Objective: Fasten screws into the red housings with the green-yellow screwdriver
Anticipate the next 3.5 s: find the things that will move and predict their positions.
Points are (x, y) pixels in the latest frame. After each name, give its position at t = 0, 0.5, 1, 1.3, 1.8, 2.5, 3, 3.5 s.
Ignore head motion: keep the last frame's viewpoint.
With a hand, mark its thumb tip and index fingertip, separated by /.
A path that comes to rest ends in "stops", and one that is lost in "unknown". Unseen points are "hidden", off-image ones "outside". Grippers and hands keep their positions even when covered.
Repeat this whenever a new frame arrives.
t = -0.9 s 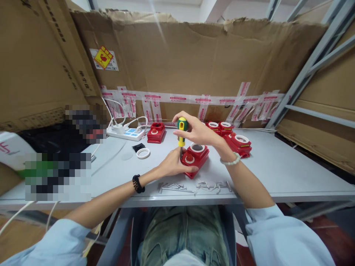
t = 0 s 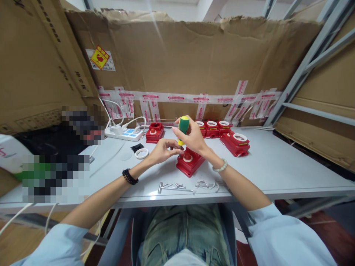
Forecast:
green-yellow screwdriver: (183, 132) (184, 132) (185, 132) (184, 130) (189, 127) (207, 124) (207, 127) (215, 122)
left hand: (187, 153)/(180, 152) (186, 151)/(180, 150) (186, 150)/(184, 144) (185, 151)/(180, 149) (182, 151)/(178, 153) (178, 186)/(177, 186) unknown
right hand: (172, 129)/(177, 125) (171, 128)/(177, 122) (172, 128)/(177, 121) (173, 128)/(179, 126) (178, 121)/(186, 123) (203, 110)/(206, 116) (201, 112)/(204, 119) (210, 108)/(213, 115)

